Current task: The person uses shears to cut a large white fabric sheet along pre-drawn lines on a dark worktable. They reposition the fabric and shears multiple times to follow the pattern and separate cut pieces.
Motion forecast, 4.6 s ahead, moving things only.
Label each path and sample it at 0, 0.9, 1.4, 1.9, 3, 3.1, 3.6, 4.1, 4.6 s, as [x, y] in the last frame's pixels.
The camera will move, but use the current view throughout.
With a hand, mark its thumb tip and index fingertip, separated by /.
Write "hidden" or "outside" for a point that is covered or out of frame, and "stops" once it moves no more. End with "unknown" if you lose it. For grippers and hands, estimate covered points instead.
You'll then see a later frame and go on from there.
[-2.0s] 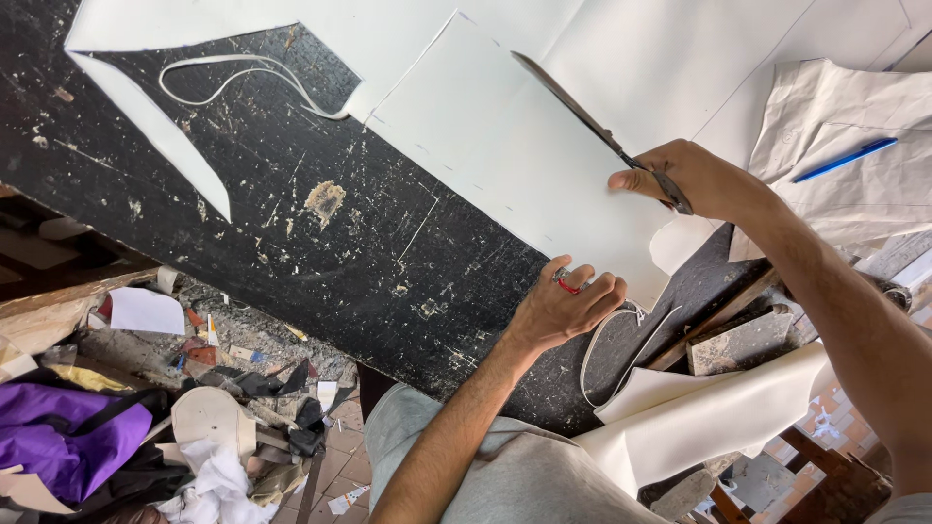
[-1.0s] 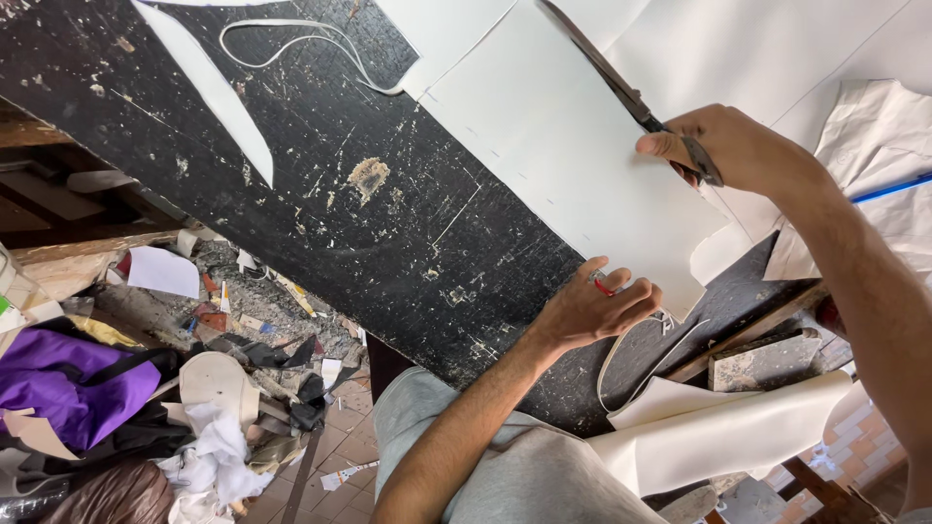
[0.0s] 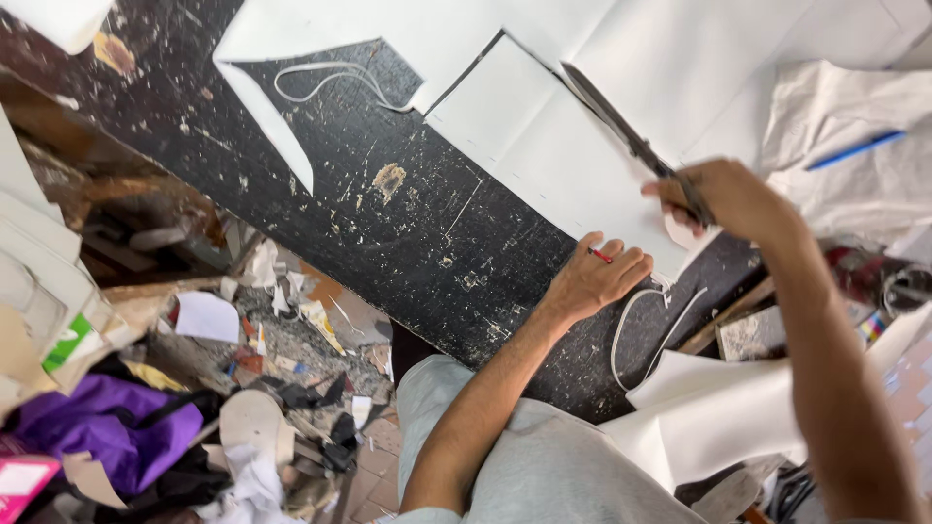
large metal shears: [639, 147] [537, 396] [522, 388] [539, 412] [486, 433] [473, 444] [464, 463] [479, 460] [468, 462]
long white fabric pattern piece: [550, 157] [497, 223] [497, 223] [496, 225] [497, 229] [497, 229] [489, 238] [485, 243] [492, 237]
left hand: [626, 270]/[650, 263] [435, 332]/[447, 336] [436, 331]/[449, 334] [472, 225]/[495, 190] [472, 224]/[490, 188] [464, 221]/[480, 189] [425, 352]/[425, 350] [433, 346]/[432, 349] [434, 349]/[437, 346]
right hand: [656, 187]/[652, 201] [516, 409]/[494, 433] [503, 400]/[481, 423] [517, 422]/[490, 440] [465, 449]/[451, 468] [452, 466]/[439, 487] [447, 494]/[450, 518] [462, 488]/[464, 506] [451, 488]/[449, 509]

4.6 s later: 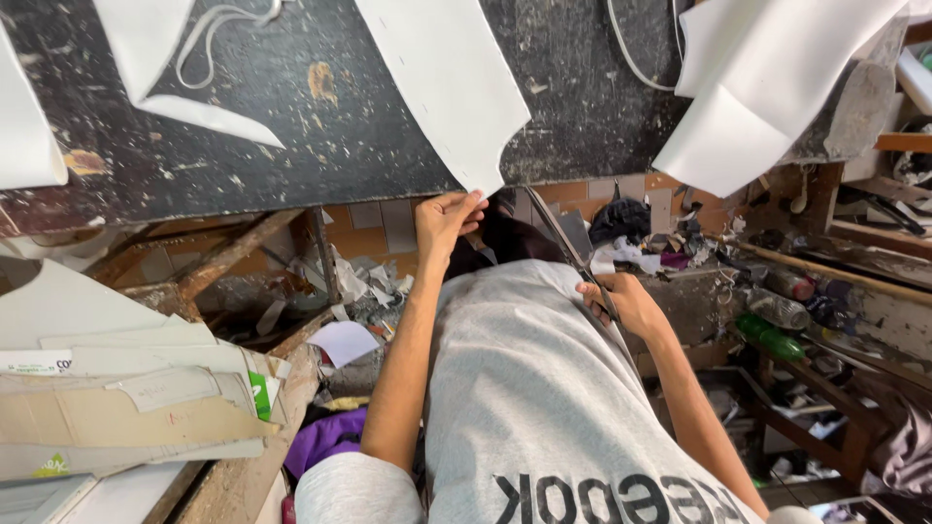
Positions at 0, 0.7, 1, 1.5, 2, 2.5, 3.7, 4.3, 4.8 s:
large metal shears: [577, 261] [541, 250] [534, 242] [530, 236] [531, 238] [524, 230] [523, 225] [518, 218] [514, 220]
long white fabric pattern piece: [444, 61] [426, 34] [425, 32] [429, 37] [446, 54] [453, 59] stops
left hand: [476, 194]/[479, 194] [474, 191]/[481, 197] [471, 189]/[479, 194] [472, 180]/[479, 185] [476, 184]/[481, 187] [478, 187]/[482, 188] [479, 188]/[482, 188] [481, 185]/[485, 186] [423, 85]/[404, 57]
right hand: [576, 286]/[591, 308] [552, 284]/[562, 290] [541, 269]/[552, 285] [534, 261]/[548, 280] [538, 265]/[553, 284] [532, 252]/[549, 273] [528, 255]/[552, 276] [523, 247]/[546, 269] [521, 248]/[542, 273]

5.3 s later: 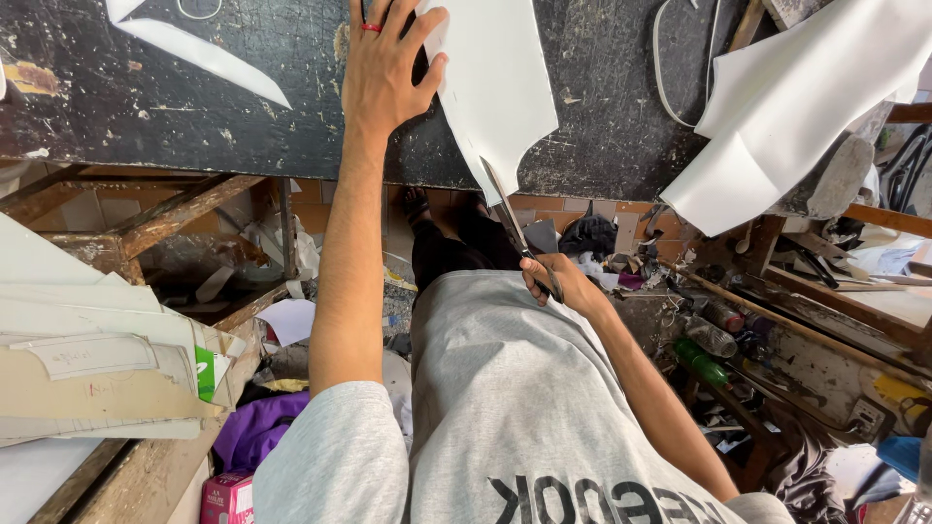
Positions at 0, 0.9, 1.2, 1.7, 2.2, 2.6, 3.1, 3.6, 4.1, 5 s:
large metal shears: [517, 233] [508, 219] [507, 218] [496, 209] [490, 196] [487, 187] [491, 186] [484, 176] [485, 170] [482, 168]
right hand: [522, 260]/[535, 290] [514, 246]/[527, 279] [513, 244]/[521, 278] [502, 237]/[515, 270] [495, 225]/[505, 259] [497, 212]/[500, 249] [505, 208]/[496, 252] [489, 202]/[497, 240] [492, 196]/[486, 239] [491, 192]/[486, 236]

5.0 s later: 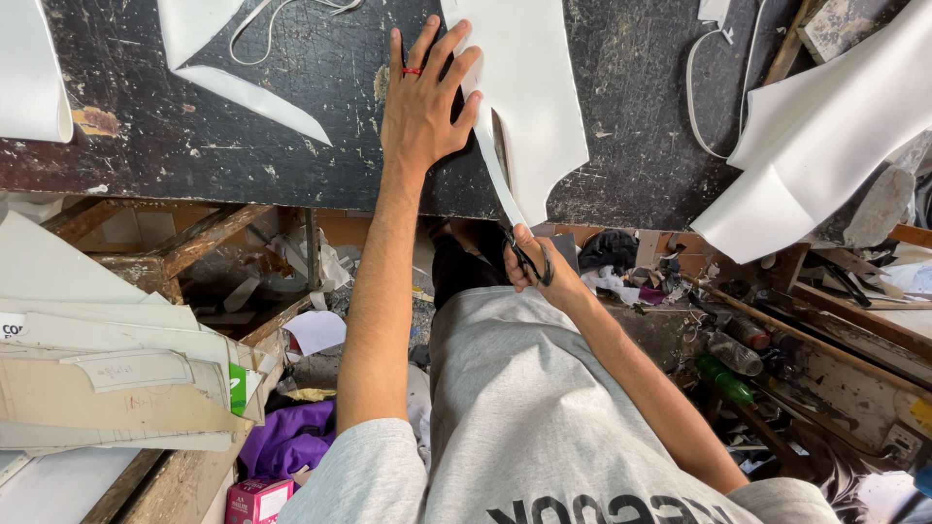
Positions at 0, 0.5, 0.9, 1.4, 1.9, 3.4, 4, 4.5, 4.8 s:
large metal shears: [514, 201] [509, 194] [506, 193] [527, 216] [635, 221] [640, 215] [599, 226] [604, 242] [600, 255]
long white fabric pattern piece: [521, 84] [521, 84] [521, 84] [512, 58] [526, 65] outside [495, 11] [496, 25] [504, 19]
left hand: [483, 88]/[480, 45] [475, 85]/[478, 48] [461, 79]/[467, 46] [459, 91]/[468, 55] outside [452, 70]/[429, 43] [503, 137]/[480, 121] [493, 165]/[492, 164] [492, 202]/[475, 211]
right hand: [523, 226]/[515, 267] [521, 219]/[512, 261] [509, 212]/[512, 255] [538, 240]/[536, 283] [618, 245]/[625, 283] [629, 233]/[633, 272] [588, 256]/[593, 286] [591, 264]/[596, 293] [587, 275]/[592, 305]

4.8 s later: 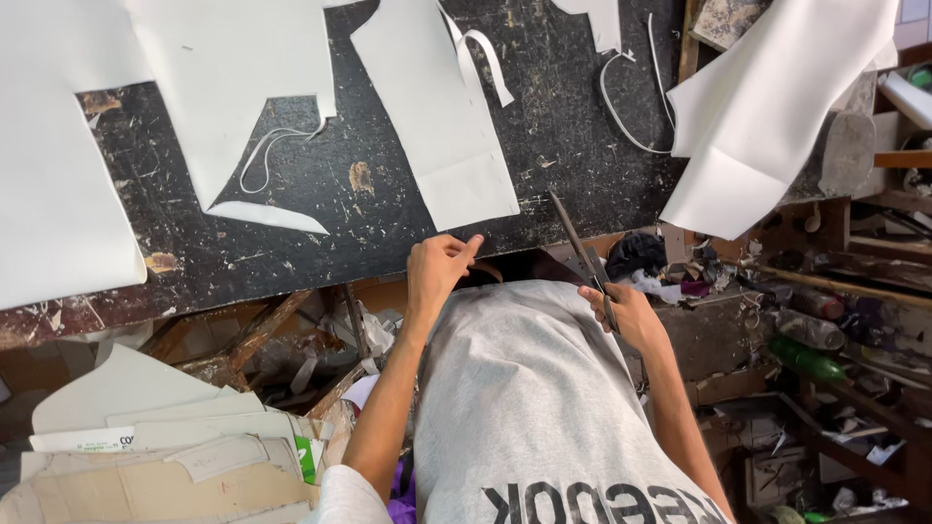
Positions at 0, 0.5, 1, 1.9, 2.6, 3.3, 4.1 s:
large metal shears: [588, 266] [579, 278] [582, 282] [574, 279] [550, 281] [539, 274] [539, 264]
left hand: [478, 245]/[467, 256] [495, 222]/[501, 204] [496, 223]/[501, 207] [491, 213]/[495, 200] [497, 210]/[496, 197] [498, 223]/[495, 200] [509, 223]/[509, 207]
right hand: [580, 288]/[597, 313] [571, 306]/[589, 329] [573, 307]/[589, 331] [566, 307]/[584, 329] [563, 302]/[566, 334] [539, 290]/[542, 322] [531, 284]/[544, 316]

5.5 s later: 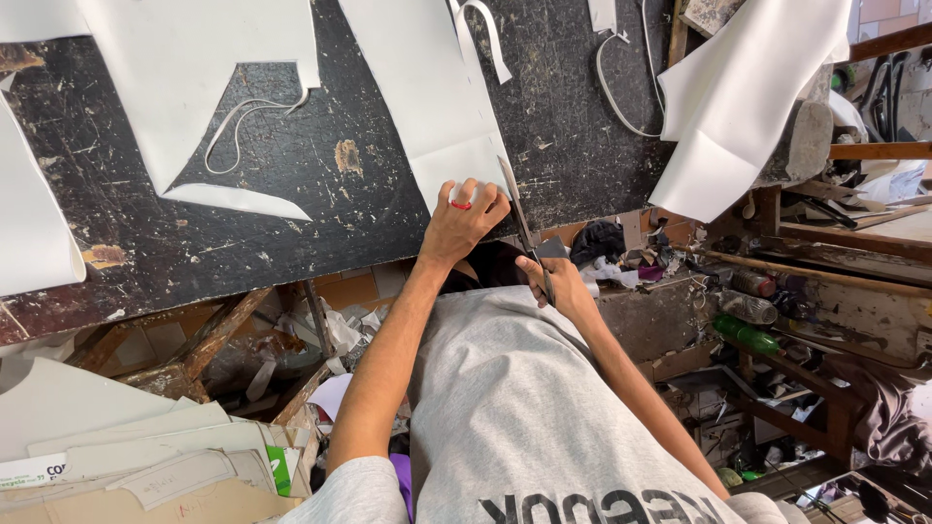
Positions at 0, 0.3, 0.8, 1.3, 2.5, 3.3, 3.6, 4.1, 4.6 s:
large metal shears: [526, 237] [525, 235] [522, 219] [520, 206] [514, 171] [511, 167] [509, 163] [507, 151] [503, 142]
right hand: [519, 256]/[538, 288] [517, 259]/[536, 291] [511, 245]/[532, 278] [508, 229]/[529, 262] [513, 183]/[522, 227] [510, 183]/[519, 225] [509, 184]/[521, 225] [501, 171]/[520, 213] [497, 161]/[513, 207]

